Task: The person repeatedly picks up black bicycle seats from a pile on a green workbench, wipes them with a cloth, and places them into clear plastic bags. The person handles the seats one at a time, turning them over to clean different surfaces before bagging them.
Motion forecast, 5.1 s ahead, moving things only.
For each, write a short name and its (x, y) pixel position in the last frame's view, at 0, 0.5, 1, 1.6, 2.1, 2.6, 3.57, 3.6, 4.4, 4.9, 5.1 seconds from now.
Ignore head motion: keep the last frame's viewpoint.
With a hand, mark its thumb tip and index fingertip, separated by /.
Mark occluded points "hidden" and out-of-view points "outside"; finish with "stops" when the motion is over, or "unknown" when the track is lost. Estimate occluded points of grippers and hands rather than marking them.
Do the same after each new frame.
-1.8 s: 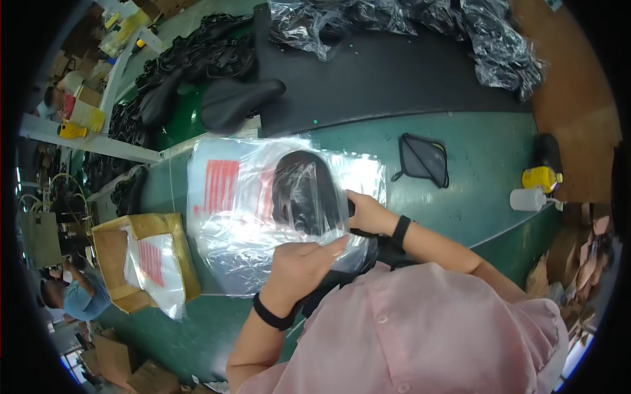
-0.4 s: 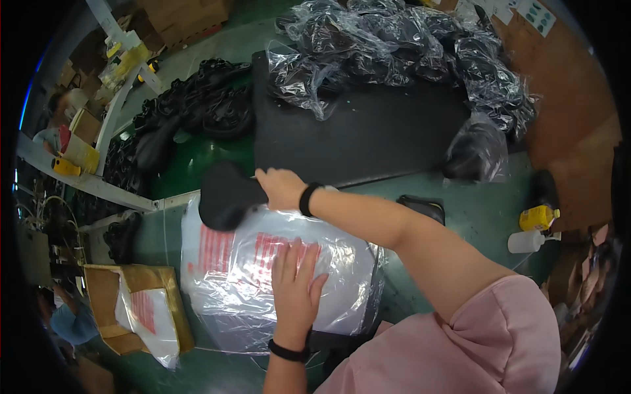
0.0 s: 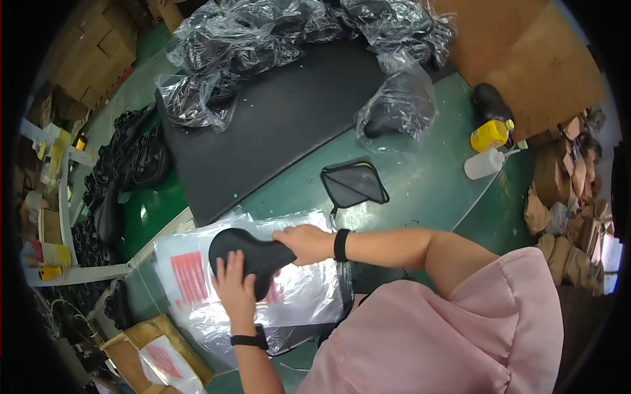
black bicycle seat: (248, 258) (266, 268) (319, 251) (308, 244) (339, 225) (251, 250) (247, 274) (248, 270) (317, 54) stops
clear plastic bag: (281, 276) (272, 270) (263, 264) (240, 270) (239, 274) (245, 281) (245, 265) (240, 256) (319, 55) stops
black bicycle seat: (148, 160) (148, 160) (148, 160) (148, 160) (148, 160) (148, 160) (148, 160) (148, 160) (148, 160) (145, 188) (169, 257)
left hand: (251, 276)/(238, 255) (208, 290)/(224, 258) (265, 281)/(244, 268) (308, 284)/(293, 267) (257, 280)/(265, 286) (267, 278)/(266, 276) (255, 318)/(256, 308) (257, 321)/(257, 311) (144, 198)/(149, 201) (144, 209)/(137, 206) (167, 278)/(159, 267)
right hand: (294, 260)/(280, 240) (351, 264)/(322, 290) (369, 266)/(347, 277) (347, 281)/(344, 252) (366, 258)/(354, 242) (292, 282)/(276, 265) (296, 289)/(282, 274) (295, 291)/(283, 276) (261, 142)/(272, 120) (265, 169)/(270, 137) (219, 195)/(197, 193)

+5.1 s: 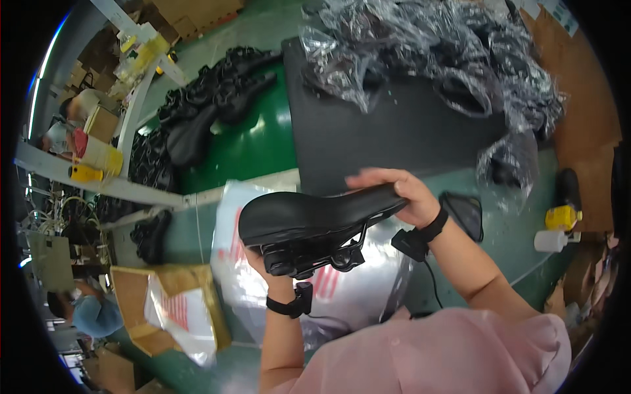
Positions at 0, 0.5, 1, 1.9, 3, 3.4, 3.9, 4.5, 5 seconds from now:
black bicycle seat: (311, 225) (361, 296) (397, 265) (444, 229) (334, 296) (347, 231) (440, 86) stops
clear plastic bag: (340, 286) (340, 286) (340, 286) (327, 264) (328, 274) (349, 215) (447, 88) stops
black bicycle seat: (189, 139) (189, 139) (189, 139) (189, 139) (189, 139) (189, 139) (189, 139) (247, 189) (347, 310)
left hand: (260, 237)/(251, 221) (319, 311)/(286, 273) (334, 283)/(365, 256) (354, 271)/(355, 276) (284, 286)/(289, 280) (419, 332)/(423, 321) (199, 176)/(208, 183) (247, 225)/(218, 201) (296, 291)/(292, 260)
right hand: (402, 185)/(362, 168) (414, 293)/(409, 266) (427, 290)/(419, 271) (448, 260)/(442, 258) (378, 294)/(367, 277) (368, 268)/(363, 250) (419, 118)/(434, 112) (377, 186)/(351, 197) (392, 329)/(371, 286)

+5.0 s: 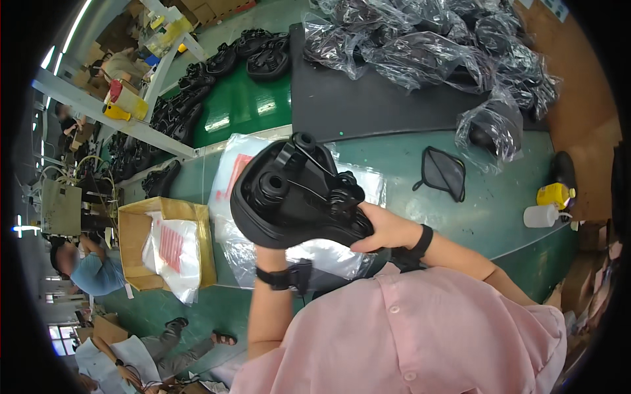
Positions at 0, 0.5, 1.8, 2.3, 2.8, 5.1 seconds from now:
black bicycle seat: (298, 195) (369, 181) (388, 200) (396, 204) (389, 205) (389, 206)
clear plastic bag: (330, 251) (290, 203) (286, 190) (312, 198) hidden hidden
left hand: (265, 190)/(266, 169) (329, 231)/(319, 212) (260, 196)/(254, 190) (249, 172)/(242, 170) (226, 194)/(216, 175) (279, 216)/(275, 207)
right hand: (351, 248)/(335, 206) (399, 218)/(406, 186) (406, 228)/(405, 225) (414, 233)/(415, 230) (394, 229)/(400, 229) (388, 231)/(389, 229)

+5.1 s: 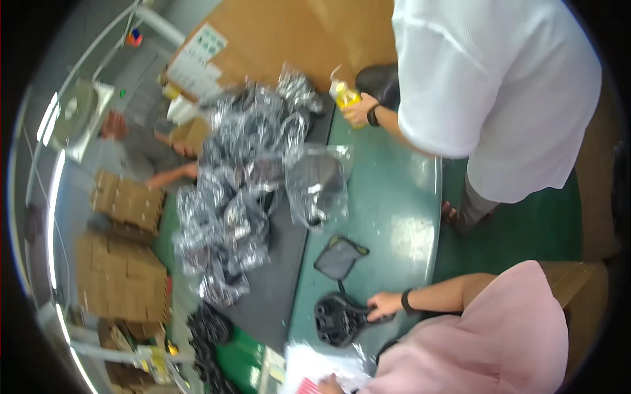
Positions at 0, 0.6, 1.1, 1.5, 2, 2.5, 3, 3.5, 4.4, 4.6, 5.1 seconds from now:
black bicycle seat: (344, 317) (357, 300) (347, 315) (344, 317) (300, 360) (305, 343) (318, 384) (292, 340) (222, 285) stops
clear plastic bag: hidden hidden hidden hidden (331, 385) (330, 378) (311, 387) (289, 336) (224, 284) stops
black bicycle seat: (212, 325) (212, 325) (212, 325) (212, 325) (212, 325) (212, 325) (212, 325) (212, 325) (227, 335) (261, 373) outside
left hand: (336, 372)/(329, 371) (348, 359)/(339, 356) (336, 377)/(333, 375) (329, 378)/(322, 374) (324, 373)/(326, 369) (305, 391)/(308, 386) outside outside/(322, 385) (313, 387)/(312, 381) outside/(297, 387) outside
right hand: (370, 318)/(375, 311) (377, 311)/(380, 306) (374, 318)/(376, 310) (366, 328)/(365, 319) (324, 376)/(316, 363) (337, 360)/(325, 343) (347, 380)/(336, 370) (302, 356)/(301, 336) (239, 319)/(245, 317) (277, 359)/(281, 354) (316, 391)/(291, 376)

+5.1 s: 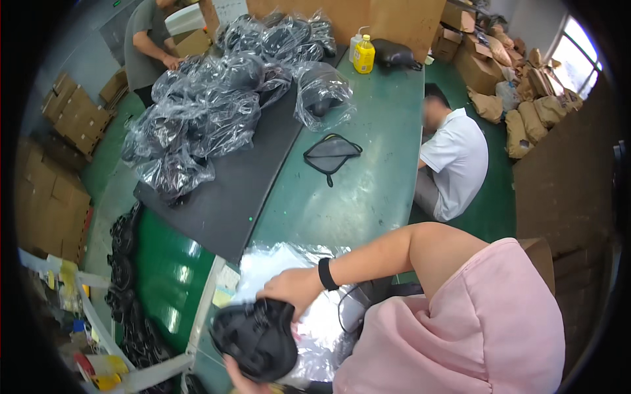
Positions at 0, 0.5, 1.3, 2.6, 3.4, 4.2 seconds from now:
black bicycle seat: (256, 338) (302, 268) (318, 244) (277, 282) (280, 320) (210, 218)
clear plastic bag: (301, 315) (301, 315) (283, 318) (289, 327) (281, 312) (221, 226)
left hand: (225, 358)/(232, 345) (280, 275)/(259, 256) (325, 289)/(305, 282) (266, 359)/(267, 355) (342, 371)/(343, 363) outside
right hand: (296, 319)/(260, 297) (334, 258)/(340, 296) (349, 257)/(345, 256) (319, 295)/(304, 278) (322, 336)/(315, 321) (190, 357)/(177, 348)

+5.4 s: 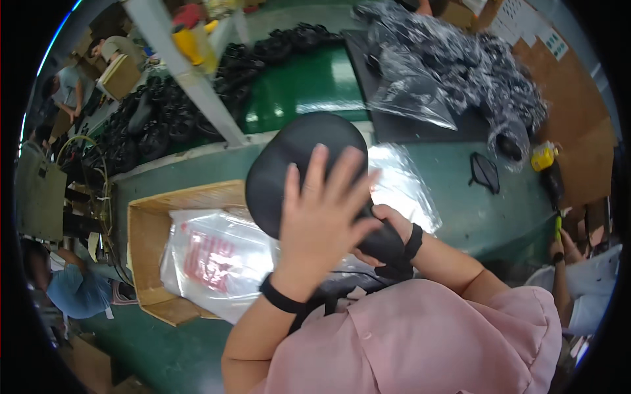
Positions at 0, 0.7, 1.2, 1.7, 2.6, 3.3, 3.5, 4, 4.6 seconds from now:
black bicycle seat: (315, 182) (424, 185) (414, 180) (382, 189) (324, 214) (380, 167) (441, 122) (401, 83) (401, 83)
clear plastic bag: (399, 192) (349, 209) (347, 210) (344, 218) (349, 203) (392, 178) (440, 135) (405, 100) (405, 100)
left hand: (369, 222)/(373, 173) (394, 238)/(389, 215) (377, 221)/(374, 223) (369, 224)/(367, 223) (304, 190)/(311, 185) (424, 259)/(432, 252) (398, 236)/(405, 232) (251, 96)/(246, 97) (215, 100)/(215, 99)
right hand: (377, 205)/(344, 234) (428, 220)/(453, 191) (418, 208)/(442, 197) (390, 234)/(384, 220) (372, 233)/(371, 214) (397, 195)/(403, 186) (459, 132)/(454, 133) (353, 141)/(352, 121) (346, 152)/(351, 124)

